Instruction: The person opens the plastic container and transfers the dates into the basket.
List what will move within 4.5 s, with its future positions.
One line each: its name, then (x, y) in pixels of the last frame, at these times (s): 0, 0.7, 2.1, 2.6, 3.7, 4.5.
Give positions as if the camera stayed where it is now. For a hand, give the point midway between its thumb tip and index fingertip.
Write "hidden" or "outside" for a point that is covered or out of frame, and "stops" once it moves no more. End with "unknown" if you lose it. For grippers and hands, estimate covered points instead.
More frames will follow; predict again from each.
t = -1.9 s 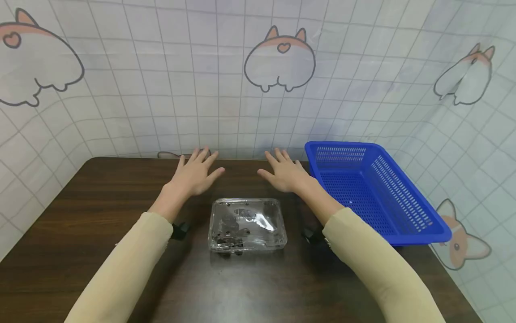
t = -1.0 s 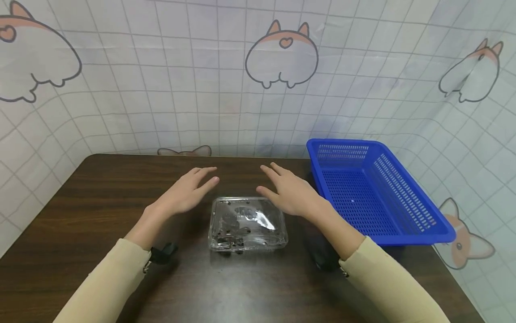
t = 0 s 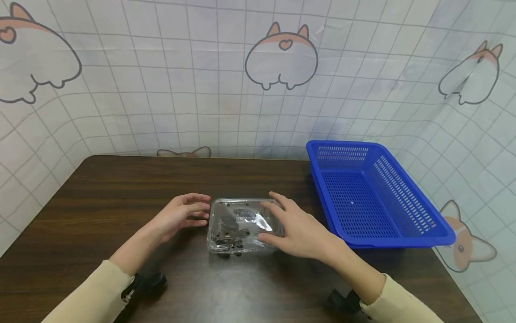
clear plastic clamshell container: (246, 226) (246, 226) (245, 224) (245, 224) (245, 222) (246, 212)
right hand: (258, 216) (259, 227) (263, 226) (265, 224) (276, 197) (277, 175)

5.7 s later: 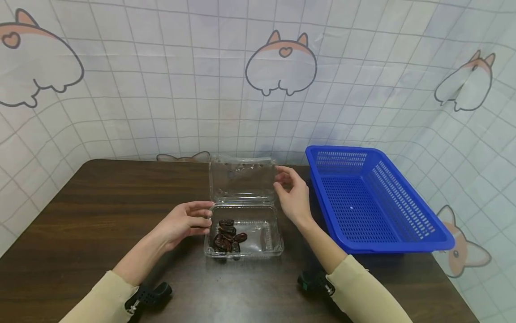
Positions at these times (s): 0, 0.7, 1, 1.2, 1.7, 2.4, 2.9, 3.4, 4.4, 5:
right hand: (273, 175) (272, 180) (271, 182) (271, 184) (270, 190) (274, 190) (267, 192) (251, 209) (237, 229) (239, 235)

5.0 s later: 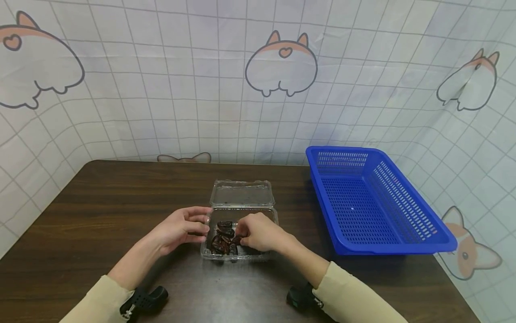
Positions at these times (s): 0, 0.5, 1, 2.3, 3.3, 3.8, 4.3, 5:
dark brown date: (238, 240) (238, 238) (237, 224) (256, 212) (290, 190) (317, 185) (336, 189) (345, 198)
right hand: (239, 236) (239, 235) (237, 224) (254, 211) (287, 192) (313, 186) (332, 190) (344, 195)

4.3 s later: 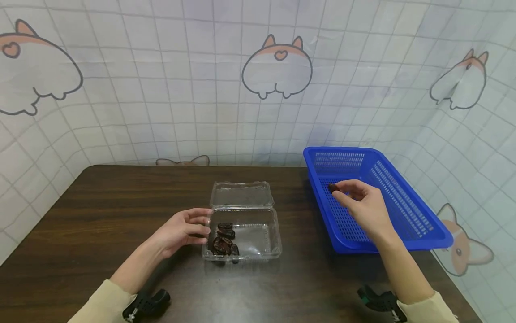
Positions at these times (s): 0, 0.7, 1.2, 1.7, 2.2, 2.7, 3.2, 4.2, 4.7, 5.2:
dark brown date: (333, 188) (343, 197) (352, 210) (362, 224) (373, 239) stops
right hand: (329, 189) (342, 194) (337, 192) (306, 189) (269, 203) (247, 214) (235, 224) (228, 230) stops

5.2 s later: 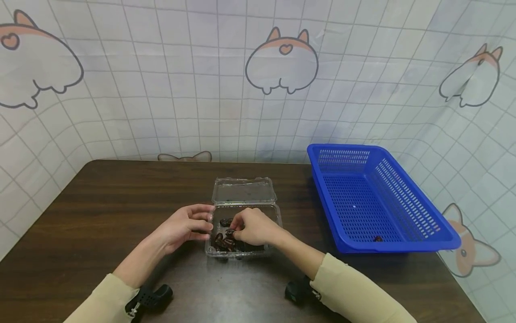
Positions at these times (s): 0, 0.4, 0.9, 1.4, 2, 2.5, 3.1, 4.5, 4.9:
dark brown date: (231, 232) (237, 228) (239, 223) (246, 216) (253, 211) (259, 206) (270, 203) (312, 194) (323, 193)
right hand: (233, 230) (238, 225) (241, 221) (248, 216) (254, 212) (257, 208) (268, 205) (309, 196) (320, 195)

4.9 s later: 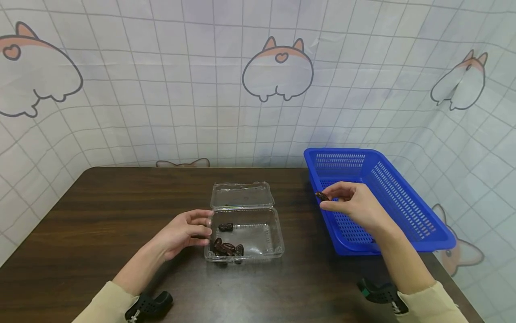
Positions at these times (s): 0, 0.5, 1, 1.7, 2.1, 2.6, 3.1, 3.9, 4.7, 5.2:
dark brown date: (321, 196) (333, 197) (341, 197) (351, 237) stops
right hand: (318, 198) (330, 198) (339, 199) (342, 200) (324, 193) (293, 194) (264, 209) (237, 224) (226, 229) (224, 229)

